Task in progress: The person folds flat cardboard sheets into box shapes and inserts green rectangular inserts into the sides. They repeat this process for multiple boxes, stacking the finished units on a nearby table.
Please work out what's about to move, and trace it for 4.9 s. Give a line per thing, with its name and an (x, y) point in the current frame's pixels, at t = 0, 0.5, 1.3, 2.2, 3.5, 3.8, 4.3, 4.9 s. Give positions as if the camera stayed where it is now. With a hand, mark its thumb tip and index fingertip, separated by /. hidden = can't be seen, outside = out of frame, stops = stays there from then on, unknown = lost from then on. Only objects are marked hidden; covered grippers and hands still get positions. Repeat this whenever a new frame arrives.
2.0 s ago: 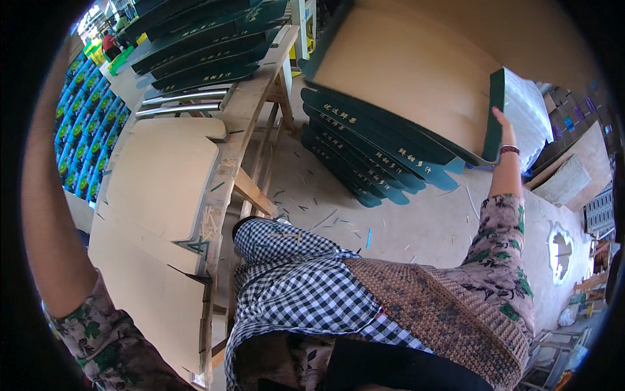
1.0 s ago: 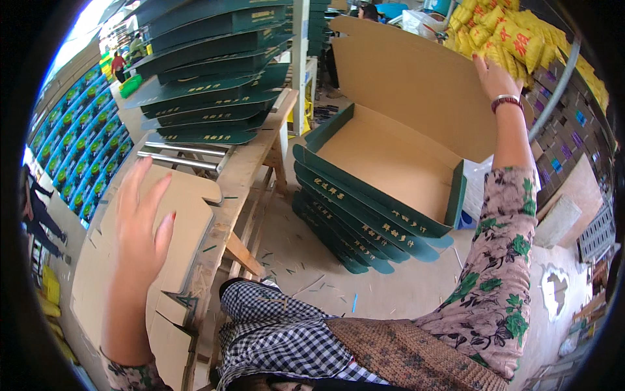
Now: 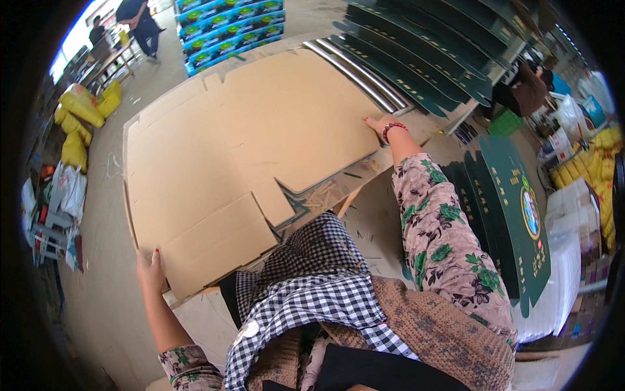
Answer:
green and brown cardboard box: (239, 152) (218, 170) (201, 180) (213, 195) (204, 178) (204, 176) (188, 187) (217, 191)
left hand: (157, 252)/(144, 245) (125, 246)/(118, 247) (165, 229)/(161, 225) (202, 264)/(198, 231) (220, 237)/(214, 223) (215, 246)/(217, 243) (311, 238)/(322, 221) (165, 214)/(171, 199)
right hand: (366, 121)/(386, 118) (384, 88)/(397, 88) (290, 147)/(288, 129) (302, 157)/(292, 161) (287, 207)/(277, 188) (292, 201)/(289, 198) (253, 171)/(246, 144) (330, 185)/(307, 184)

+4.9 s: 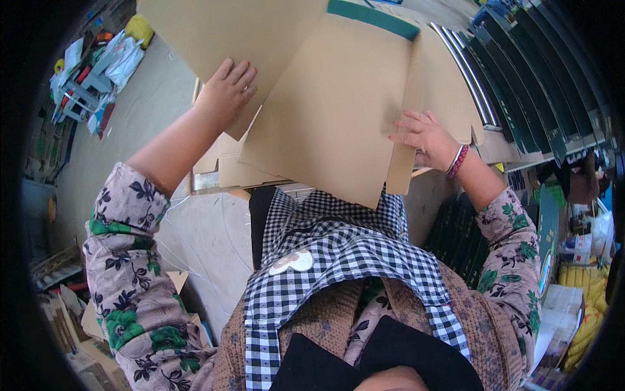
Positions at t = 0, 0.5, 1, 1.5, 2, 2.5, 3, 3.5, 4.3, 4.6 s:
green and brown cardboard box: (327, 98) (344, 91) (348, 77) (343, 69) (338, 91) (387, 133) (450, 152) (545, 229) (546, 288) (546, 288)
left hand: (235, 102)/(248, 90) (297, 126)/(301, 119) (297, 135)/(286, 132) (311, 130)/(311, 105) (264, 150)/(269, 139) (267, 102)/(271, 103) (297, 46)/(297, 38) (603, 111)/(596, 100) (429, 155)/(450, 138) (211, 109)/(194, 102)
right hand: (414, 149)/(395, 137) (400, 136)/(407, 133) (399, 129)/(395, 122) (389, 118)/(397, 97) (354, 179)/(352, 170) (450, 177)/(469, 157) (480, 214)/(503, 190) (542, 281)/(547, 271) (515, 363)/(513, 360) (462, 286)/(455, 286)

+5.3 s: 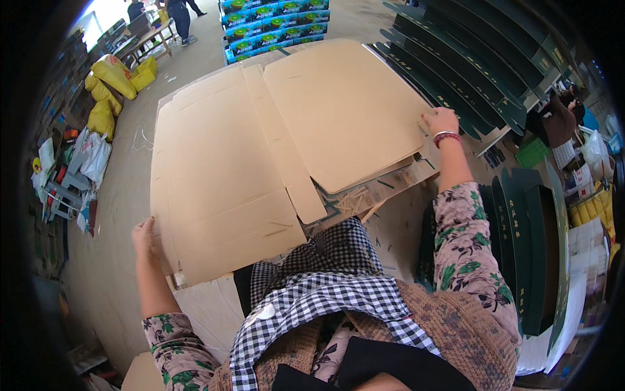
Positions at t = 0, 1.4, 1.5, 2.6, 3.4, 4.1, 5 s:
green and brown cardboard box: (264, 152) (264, 158) (264, 157) (250, 151) (264, 145) (262, 174) (284, 151)
left hand: (152, 216)/(154, 220) (238, 190)/(230, 192) (239, 194)/(232, 193) (228, 178)/(219, 168) (336, 218)/(343, 200) (200, 184)/(207, 171) (273, 245)/(263, 216)
right hand: (422, 115)/(433, 113) (357, 135)/(345, 143) (358, 136)/(345, 142) (328, 188)/(327, 168) (344, 126)/(342, 118) (361, 193)/(354, 189) (333, 170)/(342, 167)

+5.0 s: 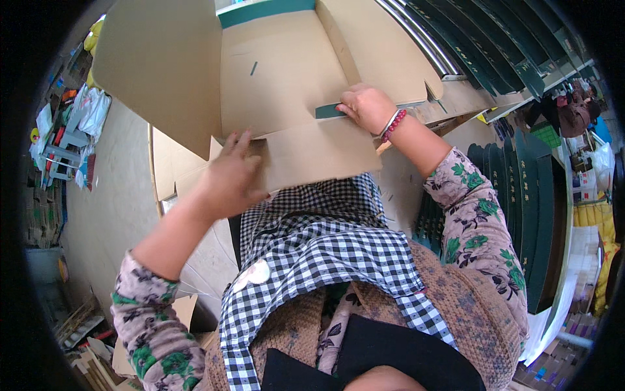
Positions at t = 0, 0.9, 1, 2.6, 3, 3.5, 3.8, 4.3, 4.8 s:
green and brown cardboard box: (278, 78) (273, 78) (278, 81) (593, 182) (577, 230) (570, 207) stops
green and brown cardboard box: (386, 54) (386, 54) (386, 54) (386, 54) (386, 54) (386, 54) (274, 46) (230, 34) (225, 48)
left hand: (263, 187)/(254, 155) (252, 160)/(252, 148) (248, 167)/(248, 159) unknown
right hand: (337, 108)/(348, 106) (337, 143)/(330, 135) (336, 150)/(330, 145) (555, 302)/(571, 283) (568, 301)/(572, 296) (486, 202)/(486, 191) (405, 58)/(432, 57) (429, 13)/(438, 12) (339, 48)/(328, 48)

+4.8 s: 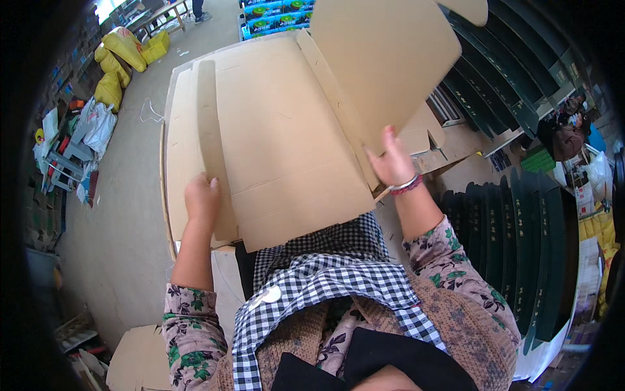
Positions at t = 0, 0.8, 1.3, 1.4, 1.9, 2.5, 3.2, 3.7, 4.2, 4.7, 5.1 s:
green and brown cardboard box: (288, 137) (293, 137) (307, 147) (307, 151) (301, 146) (291, 143) (274, 118) (320, 143) (338, 136) (351, 140) (368, 136)
left hand: (215, 179)/(210, 182) (263, 185)/(259, 162) (272, 219)/(265, 189) (264, 193)/(258, 190) (272, 177)/(272, 154) (287, 207)/(286, 200) (215, 174)/(229, 153) (243, 154)/(260, 136) (292, 168)/(284, 157) (286, 181)/(283, 177) (298, 169)/(294, 165)
right hand: (376, 132)/(363, 127) (385, 132)/(372, 133) (380, 152)/(378, 149) (398, 150)/(383, 149) (363, 179)/(367, 163) (367, 166)/(362, 164) (315, 150)/(308, 148) (417, 167)/(397, 155) (378, 156)/(385, 152) (374, 165)/(375, 165) (391, 154)/(381, 151)

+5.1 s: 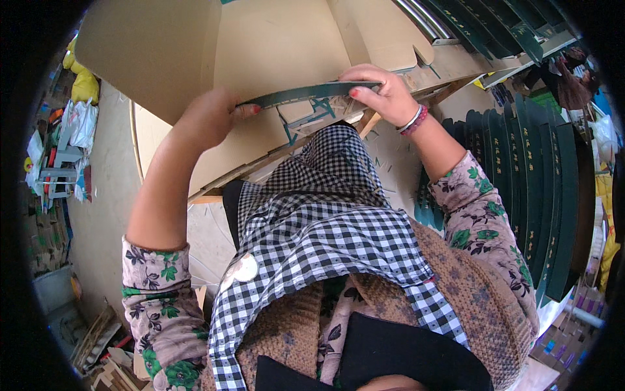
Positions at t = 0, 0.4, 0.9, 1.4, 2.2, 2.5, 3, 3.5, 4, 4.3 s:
green and brown cardboard box: (278, 49) (270, 57) (253, 48) (257, 47) (260, 65) (277, 73) (320, 69) (479, 76) (584, 196) (565, 197)
left hand: (246, 110)/(243, 106) (231, 121)/(233, 117) (241, 96)/(229, 75) (250, 123)/(241, 84) (230, 150)/(231, 145) (157, 119)/(151, 103) (159, 78)/(146, 57) unknown
right hand: (356, 75)/(347, 73) (351, 70)/(347, 66) (324, 59)/(337, 31) (327, 80)/(329, 69) (330, 122)/(324, 120) (282, 140)/(264, 92) (423, 121)/(426, 86) (548, 203)/(549, 157) (594, 289)/(594, 270) (568, 295)/(568, 288)

